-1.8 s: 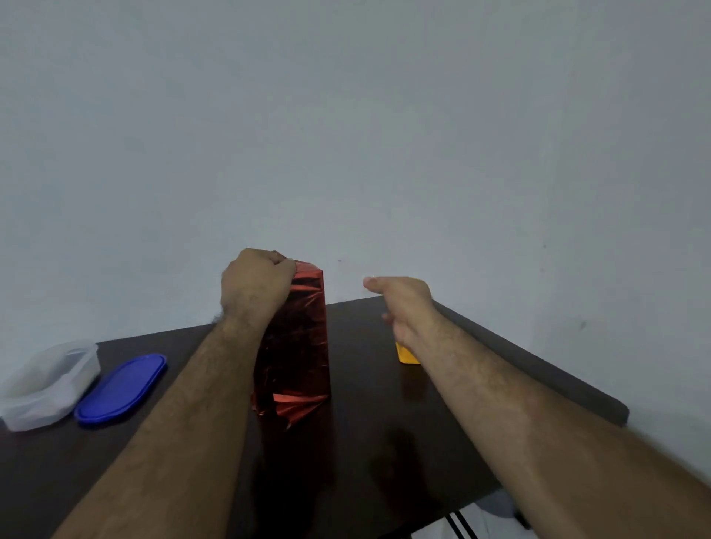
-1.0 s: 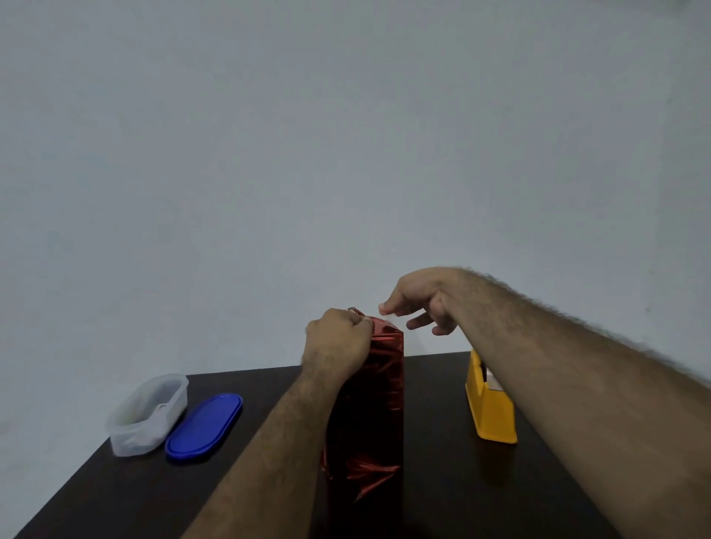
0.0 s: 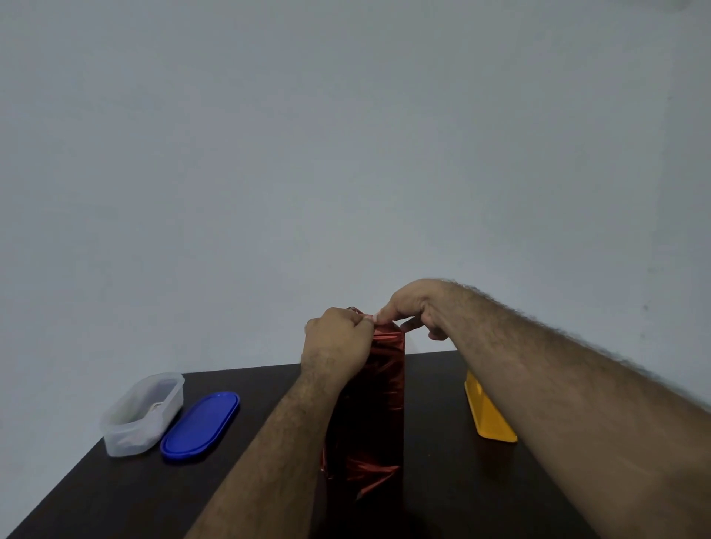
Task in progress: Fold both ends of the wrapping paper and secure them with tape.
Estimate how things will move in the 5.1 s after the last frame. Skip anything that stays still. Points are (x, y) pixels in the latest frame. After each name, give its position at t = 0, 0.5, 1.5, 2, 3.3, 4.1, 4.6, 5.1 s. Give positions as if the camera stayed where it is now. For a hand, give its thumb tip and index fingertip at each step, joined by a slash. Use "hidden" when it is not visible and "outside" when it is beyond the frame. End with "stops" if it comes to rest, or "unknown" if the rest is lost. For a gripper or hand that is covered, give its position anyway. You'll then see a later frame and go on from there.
box wrapped in red foil paper: (367, 405) (367, 403) (365, 405) (352, 410) (351, 409) (352, 405) stops
left hand: (363, 314)/(365, 339) (365, 312)/(370, 325) (361, 323)/(378, 322) (347, 319)/(349, 339) (372, 312)/(351, 346) (361, 325)/(348, 353) (349, 331)/(354, 325) (351, 325)/(353, 321)
right hand: (373, 327)/(385, 321) (374, 330)/(390, 317) (375, 327)/(368, 333) (356, 299)/(361, 321) (367, 349)/(355, 328) (496, 373)/(513, 380) (496, 384)/(514, 383) (495, 374)/(509, 372)

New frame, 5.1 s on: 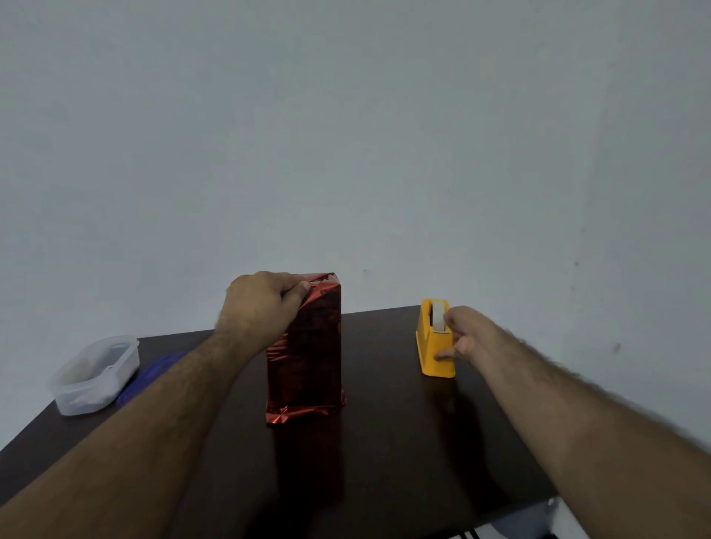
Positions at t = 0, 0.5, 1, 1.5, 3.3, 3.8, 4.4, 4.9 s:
piece of clear tape: hidden hidden (417, 327) (344, 241) (328, 281) (319, 283) hidden hidden
left hand: (303, 278)/(306, 275) (305, 278)/(308, 278) (306, 280)/(310, 281) (306, 280)/(311, 281) (305, 281)/(307, 283) (307, 281)/(308, 288) (301, 281)/(309, 277) (296, 272)/(286, 260)
right hand: (440, 322)/(454, 320) (442, 340)/(448, 347) (414, 323)/(418, 332) (340, 240)/(338, 239) (334, 279)/(337, 279) (322, 287)/(325, 284) (316, 252)/(315, 262) (303, 260)/(307, 267)

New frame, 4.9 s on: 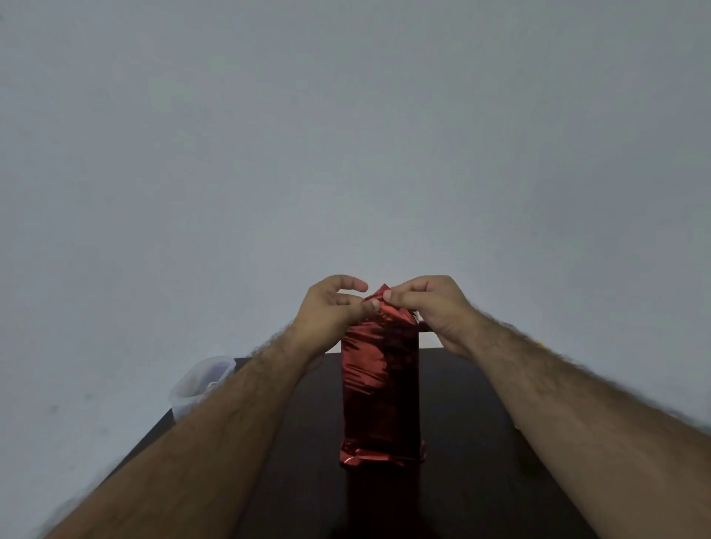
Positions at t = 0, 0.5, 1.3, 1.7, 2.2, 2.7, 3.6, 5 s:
box wrapped in red foil paper: (380, 381) (374, 383) (376, 393) (378, 396) (383, 395) (380, 391) (391, 390) (396, 389)
left hand: (377, 307)/(367, 295) (370, 308)/(373, 299) (371, 317)/(375, 296) (373, 314)/(366, 293) (379, 305)/(371, 319) (383, 319)/(385, 323) (387, 316)/(393, 315) (403, 319)/(402, 316)
right hand: (384, 296)/(387, 302) (375, 295)/(382, 297) (384, 319)/(390, 309) (393, 324)/(395, 313) (399, 329)/(398, 317) (408, 346)/(382, 318) (425, 327)/(399, 320) (549, 367)/(568, 375)

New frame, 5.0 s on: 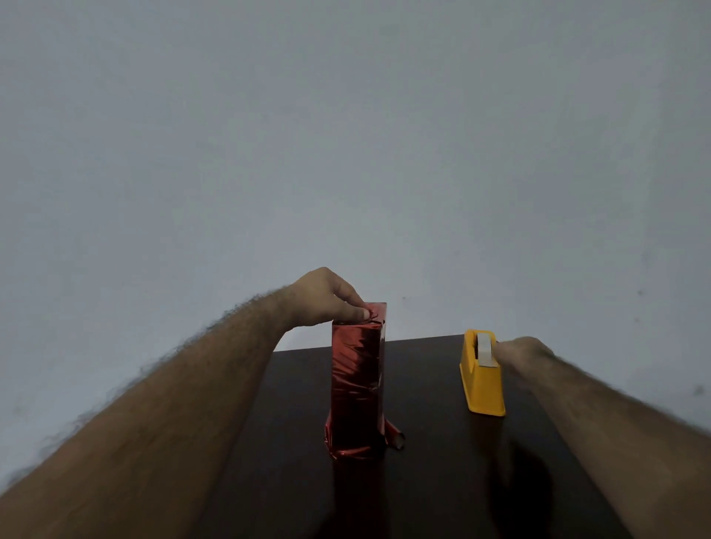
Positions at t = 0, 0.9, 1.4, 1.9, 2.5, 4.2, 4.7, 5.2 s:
right hand: (498, 353)/(514, 359) (490, 365)/(506, 361) (486, 367)/(503, 369) (462, 375)/(475, 379) (378, 297)/(371, 297) (371, 318)/(399, 312) (364, 299)/(373, 309) (362, 315)/(352, 317)

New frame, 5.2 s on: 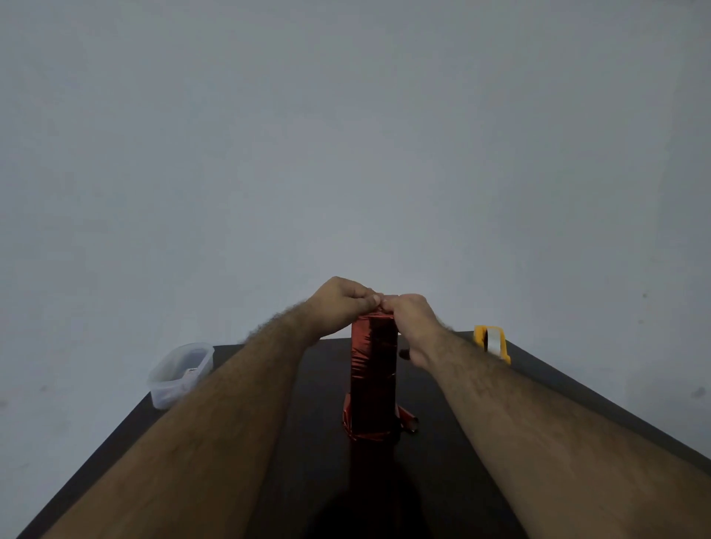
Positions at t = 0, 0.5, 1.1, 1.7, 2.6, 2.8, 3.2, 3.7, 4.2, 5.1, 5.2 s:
box wrapped in red foil paper: (373, 370) (375, 370) (398, 373) (379, 294) (369, 352) (369, 352) (373, 345) (373, 351) (368, 347) (350, 339) (332, 334)
left hand: (375, 298)/(380, 305) (359, 304)/(372, 299) (369, 297)/(393, 305) (373, 299)/(303, 320) (346, 385)/(349, 333) (348, 384)/(349, 329) (342, 274)/(333, 257) (330, 302)/(331, 291) (336, 261)/(331, 288) (323, 240)/(325, 234) (319, 237)/(320, 241)
right hand: (383, 307)/(373, 308) (361, 322)/(373, 307) (366, 330)/(393, 304) (448, 316)/(433, 331) (374, 288)/(388, 270) (366, 280)/(363, 279) (379, 264)/(367, 261) (348, 284)/(354, 286) (345, 280)/(354, 283) (384, 270)/(382, 255) (388, 266)/(385, 253)

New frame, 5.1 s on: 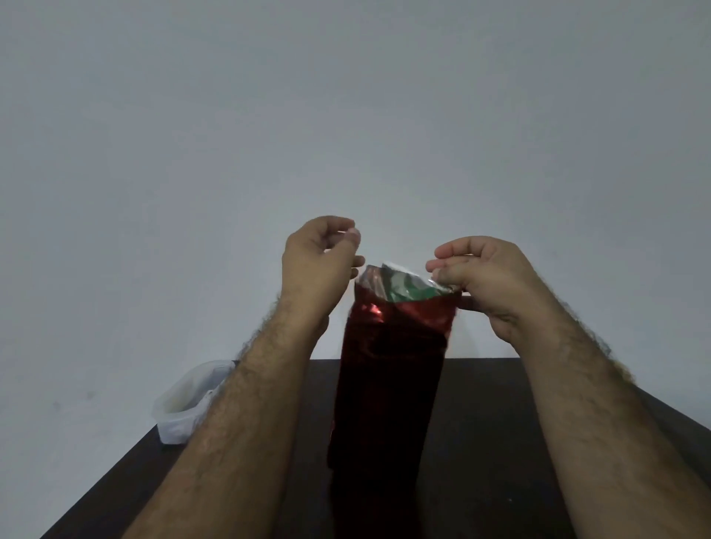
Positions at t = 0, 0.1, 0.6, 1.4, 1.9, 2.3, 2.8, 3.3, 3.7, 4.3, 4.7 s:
box wrapped in red foil paper: (389, 378) (363, 372) (374, 384) (403, 391) (413, 383) (415, 382) (420, 393) (429, 389) stops
left hand: (351, 241)/(355, 233) (346, 237)/(348, 243) (344, 252)/(351, 243) (342, 244)/(346, 244) (345, 250)/(350, 257) (352, 293)/(368, 302) (395, 332)/(400, 303) (415, 329)/(398, 298) (401, 322)/(407, 317) (404, 317)/(394, 306) (403, 320)/(402, 315)
right hand: (438, 282)/(436, 261) (444, 276)/(441, 258) (381, 344)/(398, 271) (420, 372)/(406, 267) (470, 261)/(457, 267) (455, 294)/(446, 303) (432, 325)/(420, 297) (454, 295)/(451, 274) (417, 348)/(416, 329) (418, 327)/(422, 323) (450, 293)/(443, 292)

